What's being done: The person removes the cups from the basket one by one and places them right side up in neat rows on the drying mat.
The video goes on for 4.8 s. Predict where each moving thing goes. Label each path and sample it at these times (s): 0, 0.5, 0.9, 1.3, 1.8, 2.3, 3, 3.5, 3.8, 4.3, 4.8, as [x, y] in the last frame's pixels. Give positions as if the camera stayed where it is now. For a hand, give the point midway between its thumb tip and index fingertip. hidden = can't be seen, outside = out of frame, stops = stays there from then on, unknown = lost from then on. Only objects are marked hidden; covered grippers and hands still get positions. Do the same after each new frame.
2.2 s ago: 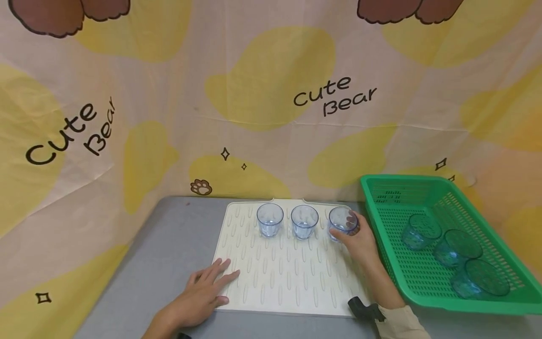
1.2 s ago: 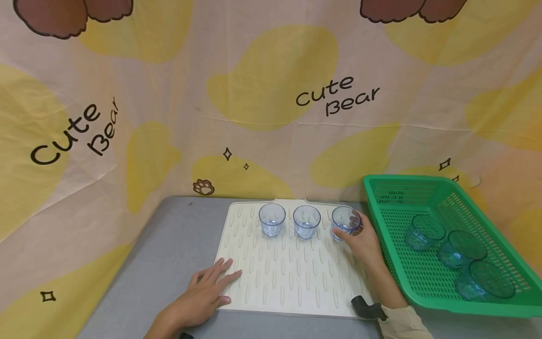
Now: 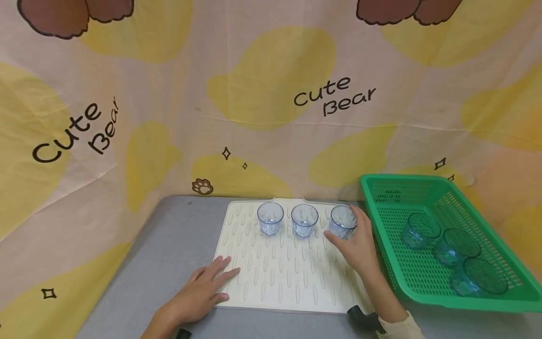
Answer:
clear blue plastic cup: [420, 231] [420, 231] [420, 231] [420, 231] [420, 231] [419, 231] [406, 229] [407, 220] [411, 215] [412, 219] [410, 226]
right hand: [336, 219] [342, 227] [387, 228] [423, 227] [422, 210] [416, 221] [401, 224] [399, 217] [406, 210] [408, 213] [404, 219]

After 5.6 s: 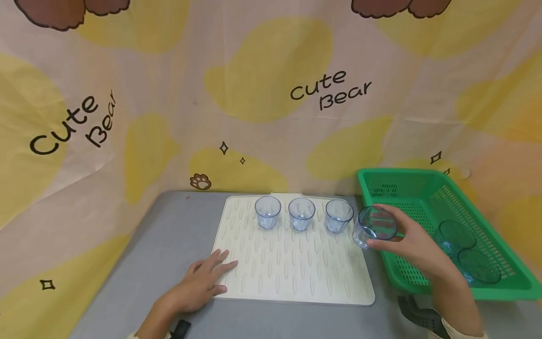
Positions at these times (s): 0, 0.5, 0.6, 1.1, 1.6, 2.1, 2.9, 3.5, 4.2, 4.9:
clear blue plastic cup: [375, 228] [342, 226] [338, 226] [306, 236] [292, 240] [277, 241] [271, 243] stops
right hand: [369, 223] [335, 223] [330, 223] [299, 234] [283, 238] [269, 240] [265, 242] [264, 242] [305, 238] [354, 233]

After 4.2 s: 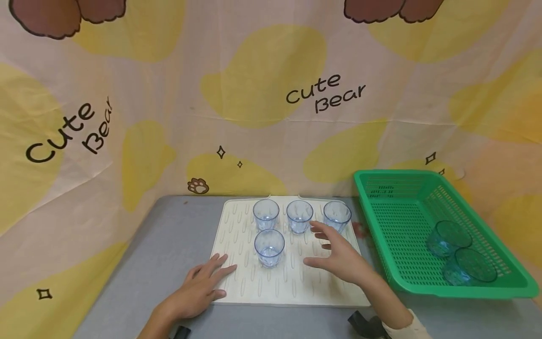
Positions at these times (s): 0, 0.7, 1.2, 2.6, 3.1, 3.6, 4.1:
clear blue plastic cup: [469, 267] [469, 267] [469, 267] [459, 266] [436, 260] [422, 255] [424, 256]
right hand: [303, 241] [351, 234] [389, 230] [450, 249] [429, 245] [413, 243] [421, 250]

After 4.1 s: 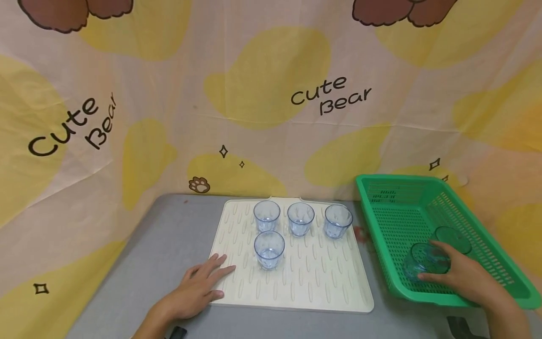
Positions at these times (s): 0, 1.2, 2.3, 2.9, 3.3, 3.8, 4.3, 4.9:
clear blue plastic cup: [426, 263] [427, 247] [425, 244] [420, 242] [409, 234] [371, 234] [354, 237] [325, 237]
right hand: [422, 257] [424, 242] [421, 240] [415, 238] [405, 231] [366, 231] [346, 233] [319, 235]

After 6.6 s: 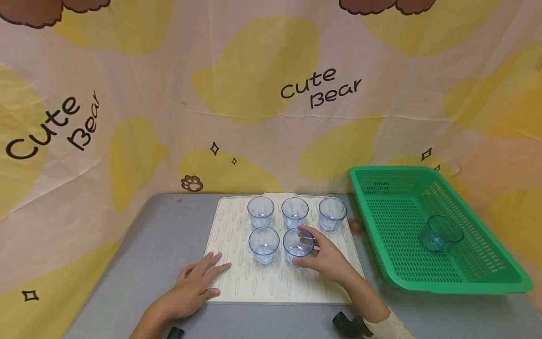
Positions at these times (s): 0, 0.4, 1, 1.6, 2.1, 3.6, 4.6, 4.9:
clear blue plastic cup: [441, 234] [441, 234] [441, 234] [441, 234] [441, 234] [425, 240] [432, 237] [433, 235]
right hand: [292, 244] [295, 241] [346, 216] [411, 215] [438, 218] [424, 233] [430, 231] [429, 230]

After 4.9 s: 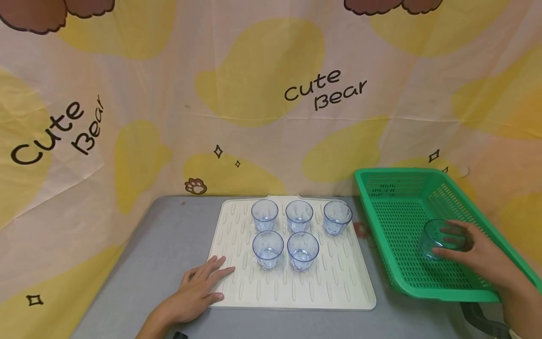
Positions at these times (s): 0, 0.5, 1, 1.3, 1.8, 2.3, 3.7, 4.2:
clear blue plastic cup: [442, 240] [443, 239] [441, 237] [437, 237] [436, 237] [419, 236] [352, 247] [340, 250]
right hand: [438, 234] [438, 233] [435, 232] [431, 233] [430, 232] [414, 234] [345, 243] [333, 246]

